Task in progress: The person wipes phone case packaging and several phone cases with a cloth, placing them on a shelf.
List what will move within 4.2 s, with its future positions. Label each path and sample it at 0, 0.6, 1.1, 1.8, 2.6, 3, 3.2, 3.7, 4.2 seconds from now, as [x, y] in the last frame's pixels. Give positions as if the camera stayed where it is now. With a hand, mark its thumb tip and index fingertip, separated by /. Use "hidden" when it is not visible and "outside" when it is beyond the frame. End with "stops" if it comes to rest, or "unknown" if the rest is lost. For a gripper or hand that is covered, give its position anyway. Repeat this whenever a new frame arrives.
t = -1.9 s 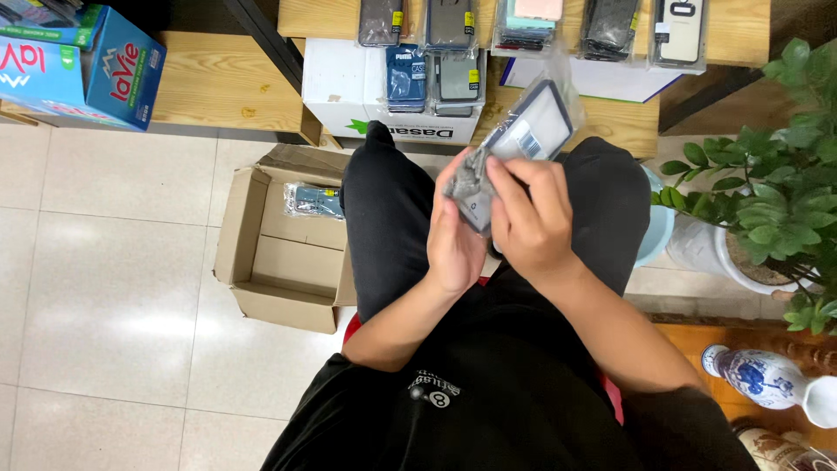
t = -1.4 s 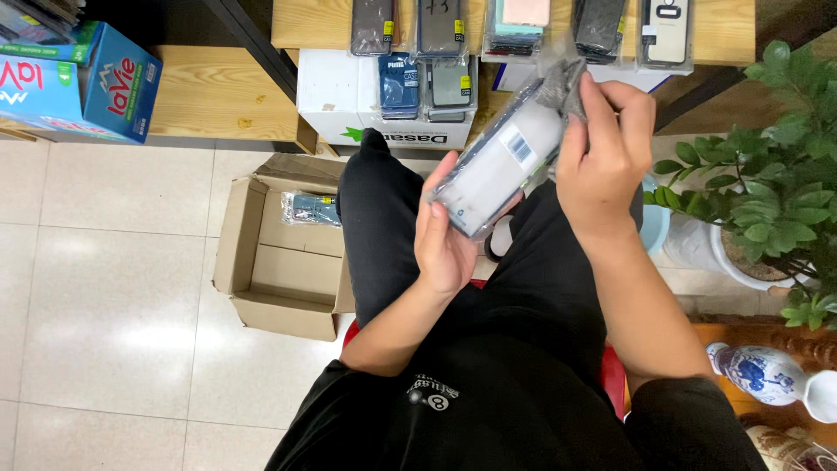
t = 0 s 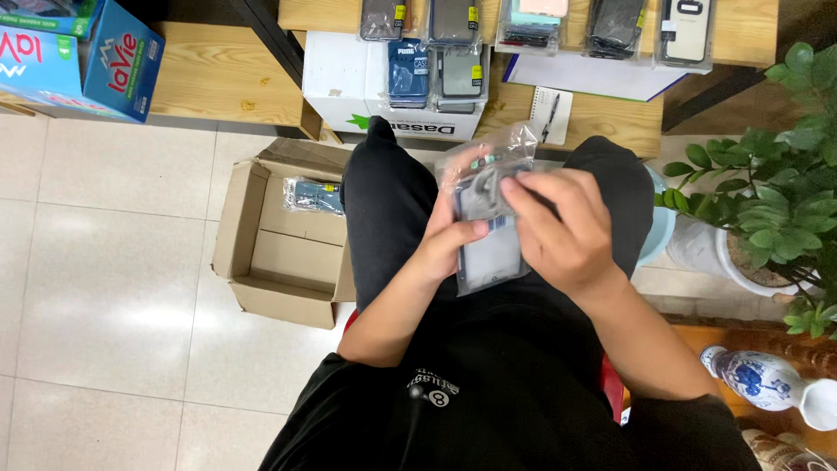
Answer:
gray cleaning cloth: [489, 191] [448, 213] [525, 153] [461, 189] [540, 135] [513, 204] [484, 214] [429, 178] [413, 265]
bagged phone case marked 53: [492, 222] [491, 266] [506, 234] [487, 223] [504, 235] [474, 209] [461, 225] [453, 232] [439, 201]
left hand: [482, 224]/[482, 154] [501, 220]/[517, 197] [506, 225]/[513, 174] [499, 220]/[499, 177] [506, 223]/[504, 156] [452, 170]/[421, 124] [462, 170]/[463, 138] [466, 157]/[486, 122] [425, 166]/[453, 139]
right hand: [527, 189]/[503, 180] [476, 212]/[453, 205] [564, 159]/[543, 137] [491, 195]/[469, 176] [559, 152]/[559, 124] [511, 203]/[510, 179] [487, 206]/[488, 181] [455, 191]/[435, 182] [432, 272]/[412, 271]

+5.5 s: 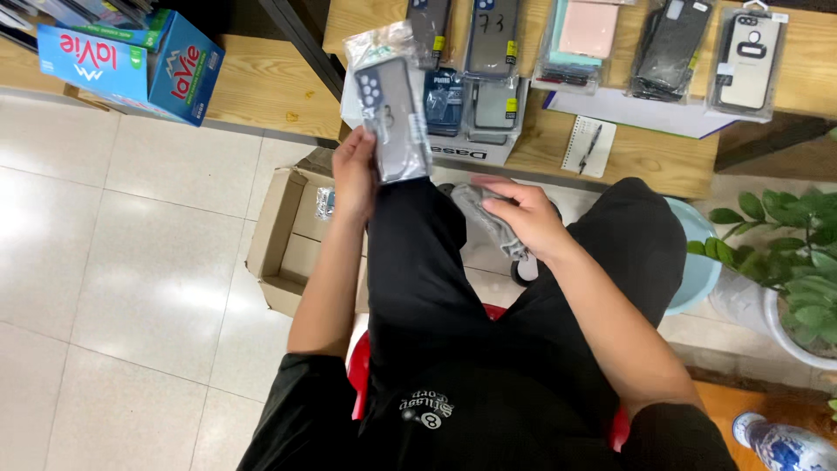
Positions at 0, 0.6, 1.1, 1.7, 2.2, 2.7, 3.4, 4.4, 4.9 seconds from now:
gray cleaning cloth: [487, 217] [500, 215] [516, 205] [514, 201] [513, 203] [511, 202] [529, 174] [514, 193] [551, 168]
left hand: [376, 137]/[384, 128] [370, 105]/[370, 101] [459, 144]/[468, 121] outside/[731, 465] outside outside/[793, 467] [535, 166]/[519, 150] [500, 162]/[500, 166] [416, 83]/[402, 84]
right hand: [483, 208]/[478, 190] [493, 199]/[488, 187] [514, 188]/[511, 178] [510, 185]/[511, 170] [507, 183]/[506, 169] [513, 182]/[508, 168] [555, 163]/[553, 158] [518, 197]/[523, 169] [559, 158]/[572, 147]

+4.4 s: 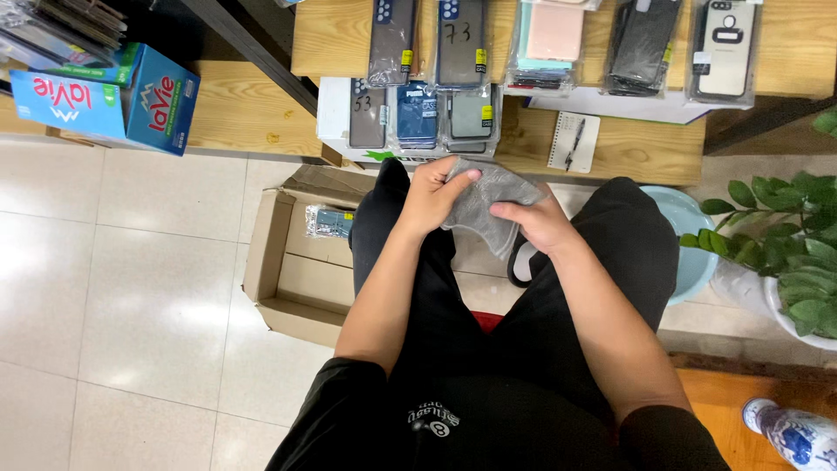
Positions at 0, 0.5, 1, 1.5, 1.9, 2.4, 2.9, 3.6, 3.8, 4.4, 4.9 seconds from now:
gray cleaning cloth: [488, 203] [523, 175] [513, 179] [519, 184] [514, 203] [545, 301] [567, 277] [444, 319] [437, 339] [440, 383] [549, 334]
bagged navy-edged phone case with yellow sticker: [391, 39] [392, 42] [404, 44] [399, 70] [454, 160] [483, 258] [471, 294] [462, 296] [453, 279] [440, 257] [436, 275]
left hand: [471, 172]/[471, 177] [382, 95]/[369, 96] [382, 79]/[376, 78] [391, 112]/[383, 105] [441, 228]/[431, 189] [445, 237]/[511, 212] [421, 287]/[473, 233] [399, 280]/[450, 280] [389, 277]/[459, 275] [372, 262]/[454, 224] [381, 256]/[439, 225]
right hand: [493, 207]/[496, 177] [529, 165]/[543, 151] [517, 169]/[527, 154] [520, 172]/[528, 160] [505, 191]/[508, 181] [516, 285]/[528, 268] [554, 296]/[564, 283] [428, 353]/[395, 329] [421, 365]/[389, 344] [432, 419]/[398, 397] [592, 337]/[598, 331]

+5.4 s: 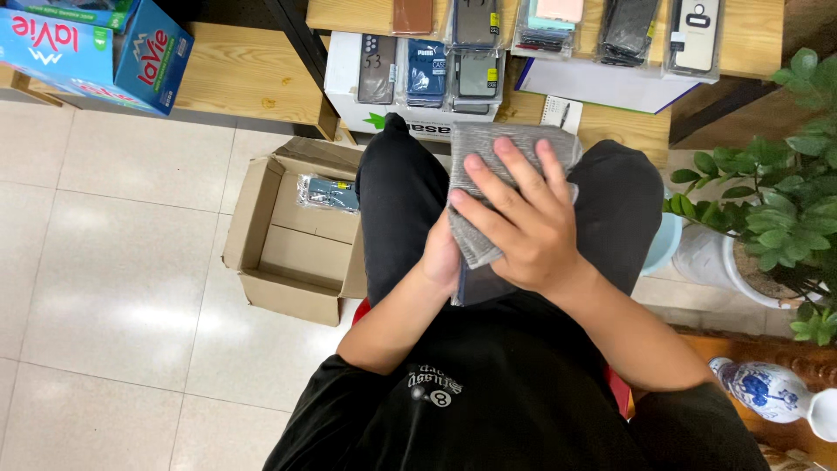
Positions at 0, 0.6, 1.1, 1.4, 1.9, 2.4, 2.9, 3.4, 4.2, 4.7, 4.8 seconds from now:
gray cleaning cloth: [507, 186] [480, 232] [473, 260] [472, 271] [615, 209] [521, 189] [507, 243] [498, 264] [534, 161] [463, 212] [463, 222]
bagged navy-edged phone case with yellow sticker: [487, 242] [474, 183] [465, 181] [453, 183] [468, 200] [476, 213] [468, 203] [444, 183] [489, 215] [464, 158] [462, 153]
left hand: [464, 195]/[506, 182] [439, 162]/[521, 165] [426, 173]/[468, 130] [416, 161]/[470, 128] [435, 175]/[448, 148] [457, 192]/[474, 186] [440, 170]/[457, 165] [403, 159]/[415, 133] [469, 202]/[499, 153] [448, 182]/[485, 158] [445, 176]/[481, 156]
right hand: [486, 223]/[449, 195] [462, 256]/[421, 246] [463, 286]/[423, 284] [460, 311]/[435, 306] [648, 207]/[673, 200] [512, 214]/[521, 178] [503, 250]/[502, 225] [497, 265]/[494, 244] [521, 189]/[528, 159] [462, 249]/[441, 237] [458, 255]/[434, 243]

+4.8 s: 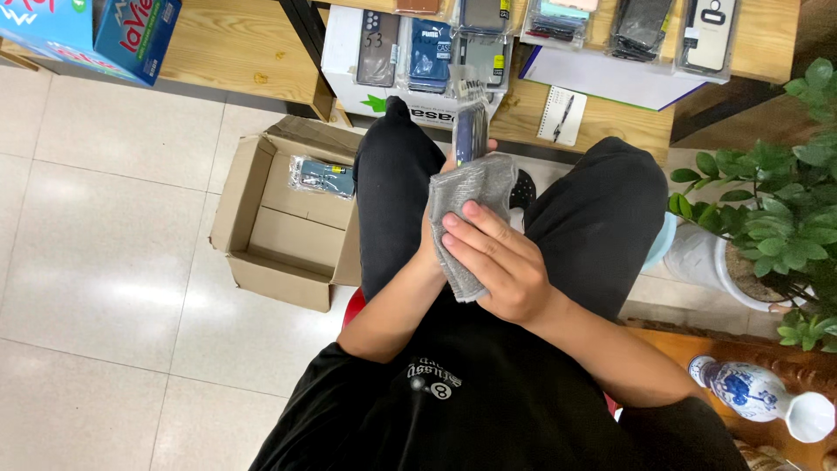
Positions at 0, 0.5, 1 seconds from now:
gray cleaning cloth: [471, 220] [505, 279] [641, 169]
bagged navy-edged phone case with yellow sticker: [469, 144] [448, 167] [498, 186]
left hand: [451, 167]/[489, 147] [410, 154]/[463, 118] [456, 182]/[529, 143]
right hand: [465, 254]/[439, 239] [533, 272]/[521, 253] [715, 177]/[742, 169]

